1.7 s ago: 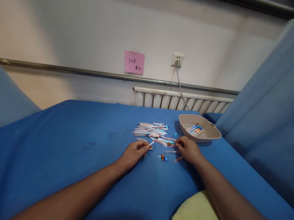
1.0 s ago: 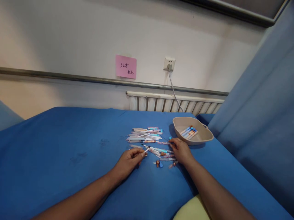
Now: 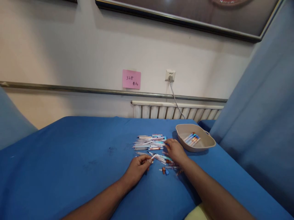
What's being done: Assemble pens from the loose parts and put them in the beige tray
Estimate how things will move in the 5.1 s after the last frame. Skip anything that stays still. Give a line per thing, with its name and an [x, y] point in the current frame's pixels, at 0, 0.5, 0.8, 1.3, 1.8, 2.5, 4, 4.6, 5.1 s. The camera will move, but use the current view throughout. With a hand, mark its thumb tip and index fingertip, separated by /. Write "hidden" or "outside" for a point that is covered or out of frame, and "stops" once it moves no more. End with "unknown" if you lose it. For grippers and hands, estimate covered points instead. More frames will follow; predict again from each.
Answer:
grey pen grip section with refill: [151, 159] [149, 158] [150, 158] [152, 165] [149, 170] [152, 171] [150, 171] stops
light blue pen barrel: hidden hidden [162, 152] [163, 158] [157, 165] [158, 170] [159, 168] [160, 167] [161, 166]
left hand: [154, 160]/[154, 163] [152, 158]/[152, 163] [153, 160]/[154, 162] [154, 165]/[158, 168] [155, 172]/[158, 163] [155, 175]/[158, 170] [155, 174]/[157, 163] [154, 172]/[157, 161] [154, 172]/[157, 160]
right hand: [166, 146]/[164, 144] [162, 144]/[160, 143] [166, 149]/[162, 153] [166, 155]/[162, 159] [161, 162]/[158, 165] [158, 167]/[162, 174] [157, 168]/[159, 173] [156, 166]/[158, 170] [156, 168]/[156, 169]

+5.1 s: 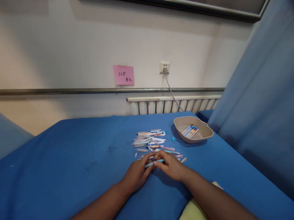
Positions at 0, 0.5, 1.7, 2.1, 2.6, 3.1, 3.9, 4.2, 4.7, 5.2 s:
grey pen grip section with refill: [149, 165] [147, 160] [146, 156] [146, 155] [156, 158] [159, 162] [146, 151] [144, 155] [144, 155] [137, 151]
light blue pen barrel: [160, 161] [156, 158] [155, 155] [156, 153] [164, 148] [165, 153] [149, 143] [148, 150] [149, 152] [138, 146]
blue pen topper: hidden hidden hidden hidden hidden hidden hidden [164, 162] [170, 146] [174, 143]
left hand: [154, 168]/[156, 155] [152, 159]/[151, 164] [150, 157]/[149, 155] [150, 156]/[147, 156] [157, 164]/[157, 161] [160, 169]/[161, 168] [147, 154]/[150, 153] [146, 157]/[148, 159] [145, 159]/[147, 162] [143, 151]/[144, 152]
right hand: [156, 163]/[156, 164] [159, 155]/[161, 160] [159, 153]/[162, 159] [164, 147]/[162, 151] [170, 141]/[162, 146] [166, 146]/[161, 154] [165, 167]/[163, 163] [165, 164]/[163, 163] [171, 143]/[169, 148] [175, 139]/[172, 144]

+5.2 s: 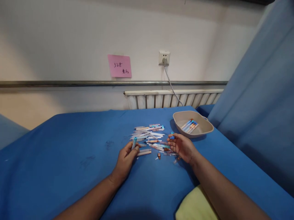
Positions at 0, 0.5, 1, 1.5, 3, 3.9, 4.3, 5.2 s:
grey pen grip section with refill: [133, 147] [138, 149] [142, 154] [143, 155] [151, 163] [151, 162] [150, 162] [150, 154]
light blue pen barrel: [135, 141] [141, 143] [146, 149] [147, 150] [156, 157] [156, 157] [155, 155] [153, 148]
blue pen topper: [172, 138] hidden hidden hidden hidden hidden hidden outside
left hand: [139, 147]/[141, 148] [145, 150]/[144, 152] [149, 154]/[150, 155] [150, 155]/[150, 157] [158, 164]/[159, 172] [158, 163]/[155, 172] [157, 162]/[154, 171] [156, 157]/[158, 162]
right hand: [173, 135]/[169, 139] [163, 153]/[163, 153] [163, 154]/[163, 153] [161, 150]/[161, 151] [159, 146]/[162, 150] [161, 148]/[162, 148] [160, 151]/[159, 153] outside

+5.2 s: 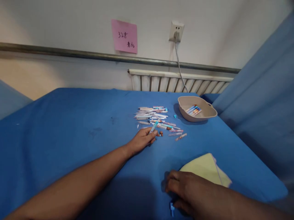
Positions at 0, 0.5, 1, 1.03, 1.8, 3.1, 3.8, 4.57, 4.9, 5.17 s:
grey pen grip section with refill: [153, 130] [152, 130] [150, 131] [150, 130] [151, 133] [152, 130] [172, 102] hidden hidden hidden
light blue pen barrel: [156, 124] [155, 125] [156, 128] [156, 127] [157, 130] [156, 126] [175, 97] [190, 101] [189, 103] hidden
blue pen topper: [172, 208] [167, 156] [164, 122] [164, 123] [162, 127] [160, 120] [180, 91] [194, 98] [194, 101] hidden
yellow cloth: [205, 170] [201, 178] [199, 152] stops
left hand: [158, 131]/[159, 137] [157, 131]/[159, 138] [156, 131]/[159, 134] [156, 130]/[159, 134] [155, 134]/[159, 133] [154, 129]/[157, 130] [175, 104]/[174, 106] [189, 102]/[187, 101] [188, 105]/[186, 103] [190, 102]/[188, 101]
right hand: [179, 208]/[169, 199] [163, 166]/[162, 165] [166, 122]/[165, 122] [166, 122]/[165, 122] [165, 128]/[161, 127] [154, 134]/[153, 135] [158, 128]/[155, 128] [153, 130]/[151, 128] [152, 128]/[150, 125] [155, 131]/[151, 130]

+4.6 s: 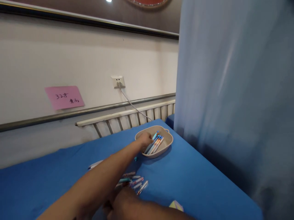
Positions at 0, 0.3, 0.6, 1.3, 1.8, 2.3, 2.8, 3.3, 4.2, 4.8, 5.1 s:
brown pen topper: [116, 209] [116, 209] [116, 209] [116, 209] [116, 209] [116, 209] [116, 209] [116, 209] [116, 209] [104, 210] [98, 210]
left hand: [154, 139]/[152, 137] [154, 141]/[153, 139] [154, 138]/[152, 137] outside outside outside outside outside [78, 205]/[84, 204] outside outside
right hand: [105, 209]/[105, 204] [101, 208]/[103, 200] [104, 213]/[103, 209] [120, 183]/[124, 184] [118, 185]/[123, 185] [124, 179]/[128, 179] [127, 181]/[128, 181] [145, 201]/[148, 183] [125, 187]/[131, 189] [125, 193]/[130, 195] [126, 190]/[129, 194]

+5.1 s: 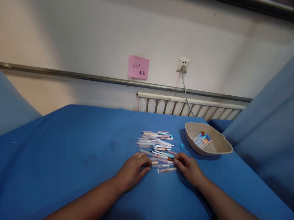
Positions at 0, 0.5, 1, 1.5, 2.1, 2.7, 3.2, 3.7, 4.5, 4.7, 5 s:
brown pen topper: [152, 161] [145, 157] [147, 158] [156, 168] hidden hidden hidden [161, 179] stops
white pen refill: hidden hidden hidden hidden hidden hidden hidden [158, 158] [161, 157] [160, 159] [170, 153]
left hand: [150, 169]/[152, 169] [149, 162]/[148, 162] [149, 160]/[148, 160] [156, 173]/[156, 176] [150, 163]/[155, 159] [155, 152]/[157, 151] [157, 153]/[159, 153] [154, 160]/[158, 161] [154, 159]/[157, 159] [156, 159]/[159, 156] [148, 153]/[147, 157]
right hand: [174, 160]/[175, 165] [175, 158]/[172, 157] [164, 159]/[164, 159] [157, 174]/[157, 175] [155, 189]/[156, 190] [153, 188]/[152, 187] [153, 188]/[152, 186] [162, 166]/[164, 167] [170, 159]/[169, 156] [170, 158]/[169, 161] [176, 153]/[174, 153]

